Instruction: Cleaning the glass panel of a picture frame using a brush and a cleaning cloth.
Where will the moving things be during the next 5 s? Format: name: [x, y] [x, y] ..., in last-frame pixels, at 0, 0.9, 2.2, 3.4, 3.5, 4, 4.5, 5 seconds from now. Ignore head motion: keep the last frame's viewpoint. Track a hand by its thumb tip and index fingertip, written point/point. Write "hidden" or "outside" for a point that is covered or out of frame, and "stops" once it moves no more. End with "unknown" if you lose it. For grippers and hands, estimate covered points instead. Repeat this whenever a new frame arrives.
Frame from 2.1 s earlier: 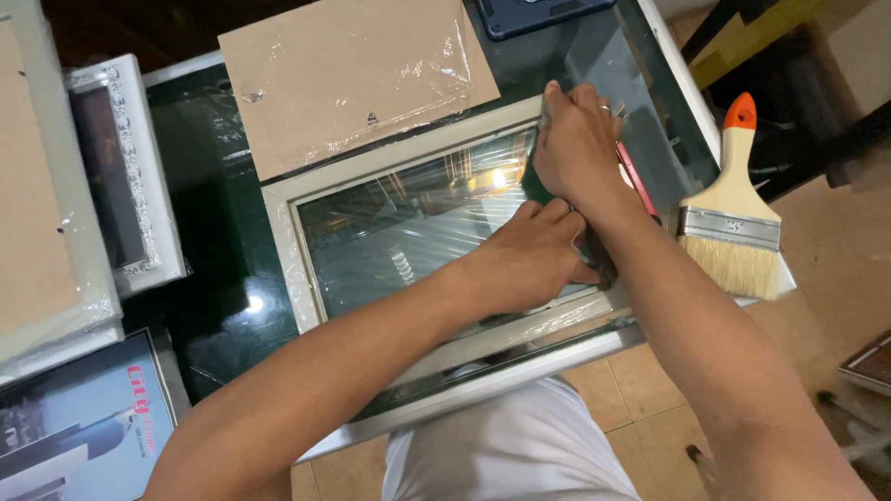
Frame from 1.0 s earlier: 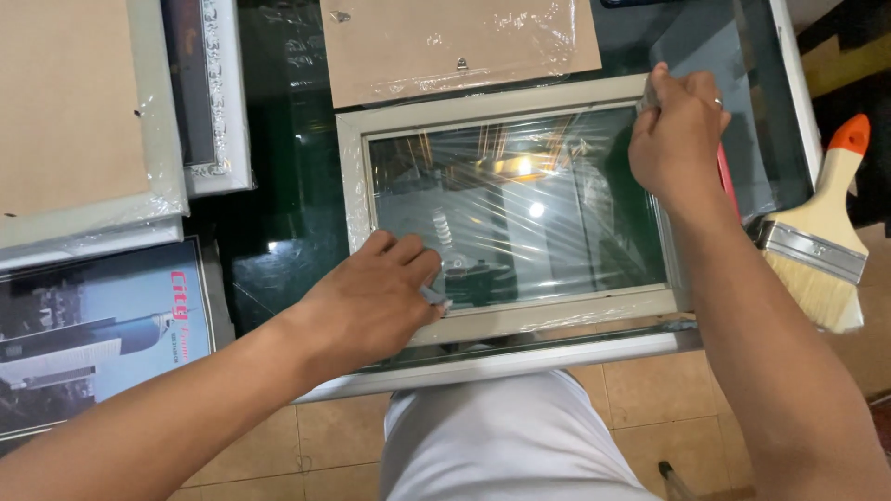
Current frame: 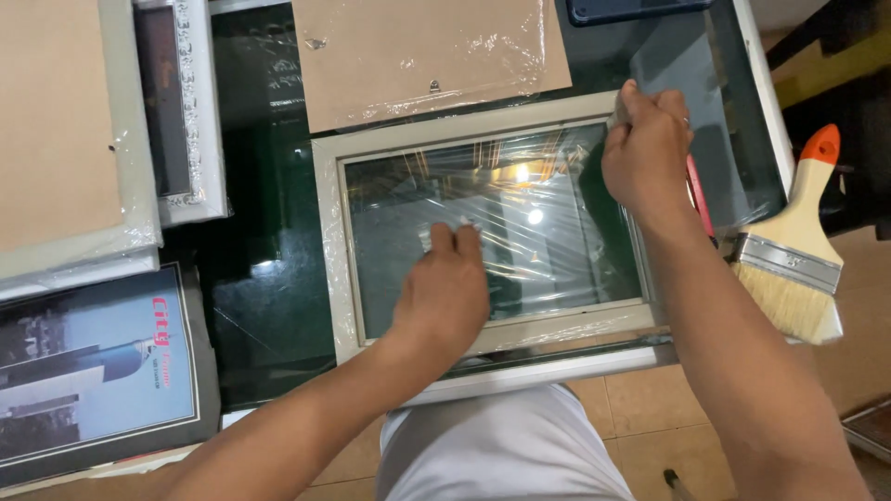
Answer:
small grey cleaning cloth: [443, 234] [372, 199] [395, 170] [621, 215] [627, 237] [508, 309] [456, 243] [598, 156]
left hand: [456, 283]/[462, 233] [376, 222]/[369, 219] [405, 194]/[397, 198] [586, 254]/[604, 248] [594, 263]/[614, 261] [463, 298]/[525, 313] [446, 239]/[429, 228] [353, 284]/[319, 238]
right hand: [629, 127]/[622, 90] [625, 123]/[631, 88] [627, 126]/[632, 100] [618, 123]/[629, 90] [619, 123]/[629, 89] [624, 121]/[634, 84] [483, 267]/[474, 189] [611, 167]/[616, 136]

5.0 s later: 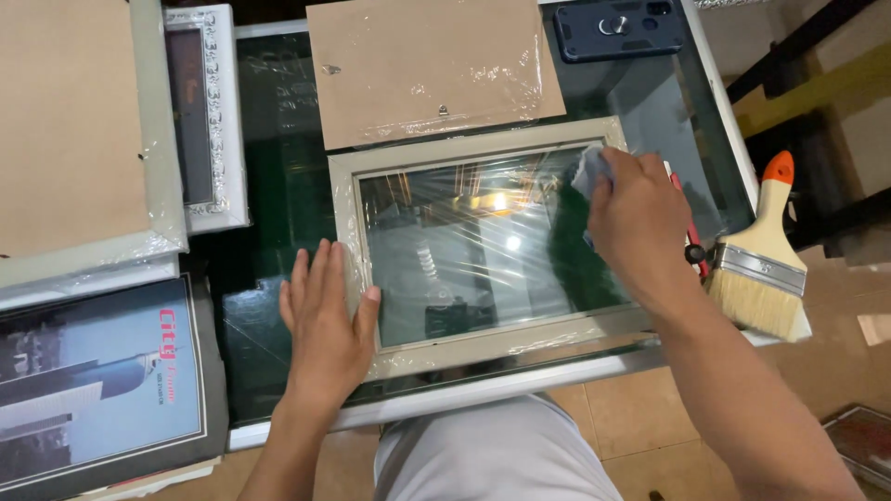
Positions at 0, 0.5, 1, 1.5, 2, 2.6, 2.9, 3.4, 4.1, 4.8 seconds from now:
small grey cleaning cloth: [593, 175] [489, 182] [374, 199] [394, 315] [576, 186] [410, 241] [600, 227] [390, 263] [465, 191] [381, 280]
left hand: [372, 291]/[337, 247] [366, 292]/[338, 246] [363, 295]/[339, 249] [361, 292]/[340, 247] [429, 379]/[346, 278] [429, 381]/[347, 277] [438, 381]/[350, 278] [429, 375]/[346, 275] [427, 382]/[347, 280] [424, 381]/[342, 281]
right hand: [605, 185]/[608, 158] [489, 203]/[490, 179] [387, 199]/[365, 189] [416, 319]/[388, 321] [579, 204]/[579, 185] [426, 232]/[416, 213] [596, 249]/[612, 211] [397, 284]/[389, 251] [462, 209]/[464, 185] [407, 293]/[375, 280]

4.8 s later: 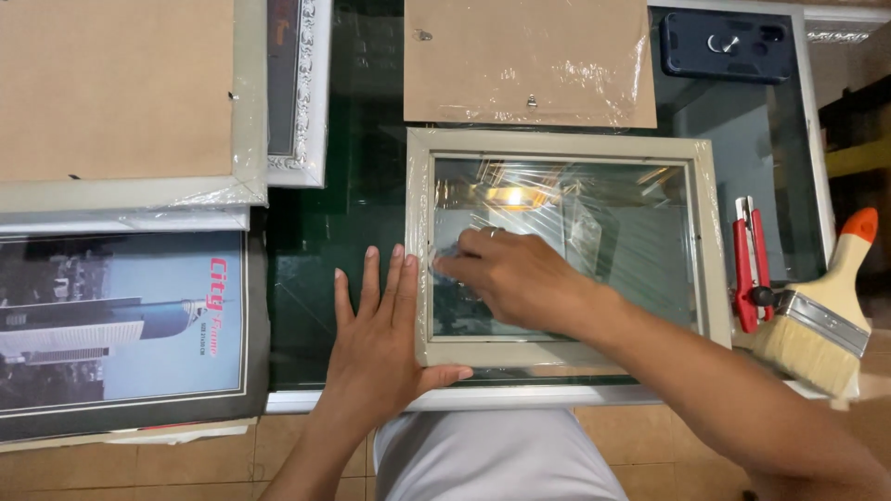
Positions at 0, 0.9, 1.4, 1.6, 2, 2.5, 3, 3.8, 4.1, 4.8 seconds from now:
small grey cleaning cloth: [444, 264] [441, 171] [668, 173] [681, 179] [682, 273] [650, 316] [493, 314] [633, 296] [657, 294] [430, 285]
right hand: [470, 282]/[438, 264] [468, 189]/[450, 173] [685, 183]/[665, 169] [701, 186]/[680, 180] [695, 279]/[678, 271] [695, 321]/[649, 319] [518, 321]/[494, 319] [668, 299]/[635, 296] [694, 293]/[658, 291] [458, 286]/[440, 282]

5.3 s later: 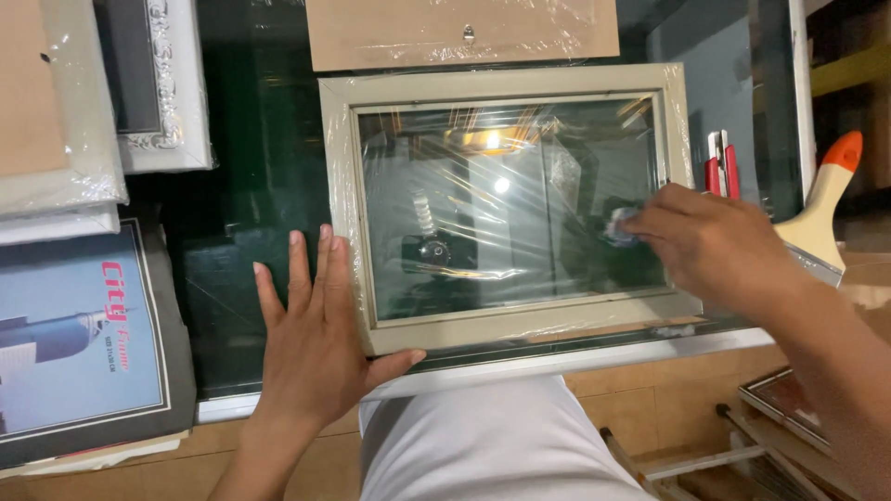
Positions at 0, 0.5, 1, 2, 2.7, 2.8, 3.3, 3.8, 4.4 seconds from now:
small grey cleaning cloth: [621, 225] [498, 225] [373, 236] [417, 219] [605, 173] [631, 172] [403, 184] [481, 172] [518, 144]
right hand: [652, 231]/[620, 223] [527, 223]/[501, 227] [414, 245]/[396, 240] [448, 215]/[419, 219] [634, 176]/[611, 170] [662, 175]/[638, 167] [435, 184]/[420, 188] [500, 178]/[478, 168] [546, 154]/[524, 142]

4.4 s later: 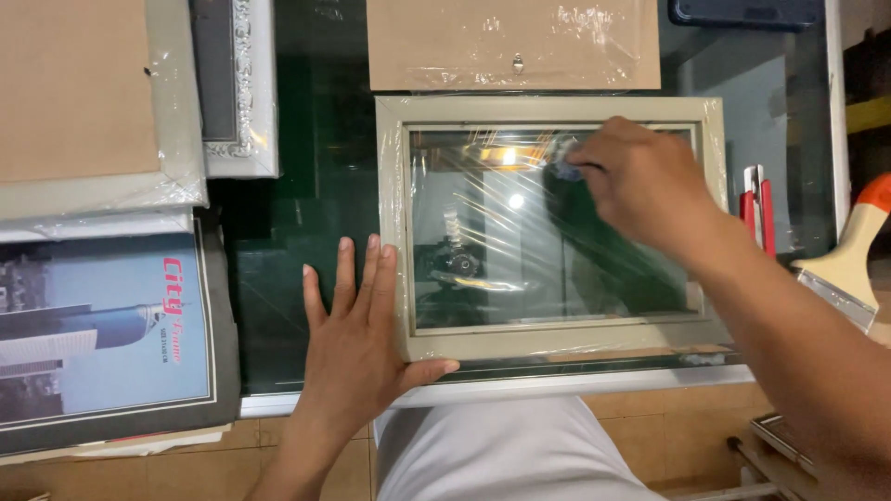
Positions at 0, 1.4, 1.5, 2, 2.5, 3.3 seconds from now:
small grey cleaning cloth: [565, 159] [508, 200] [461, 178] [517, 136] [670, 124] [656, 293]
right hand: [592, 169]/[570, 157] [528, 212]/[514, 199] [484, 183]/[474, 190] [543, 141]/[525, 155] [693, 129]/[678, 127] [681, 292]/[658, 287]

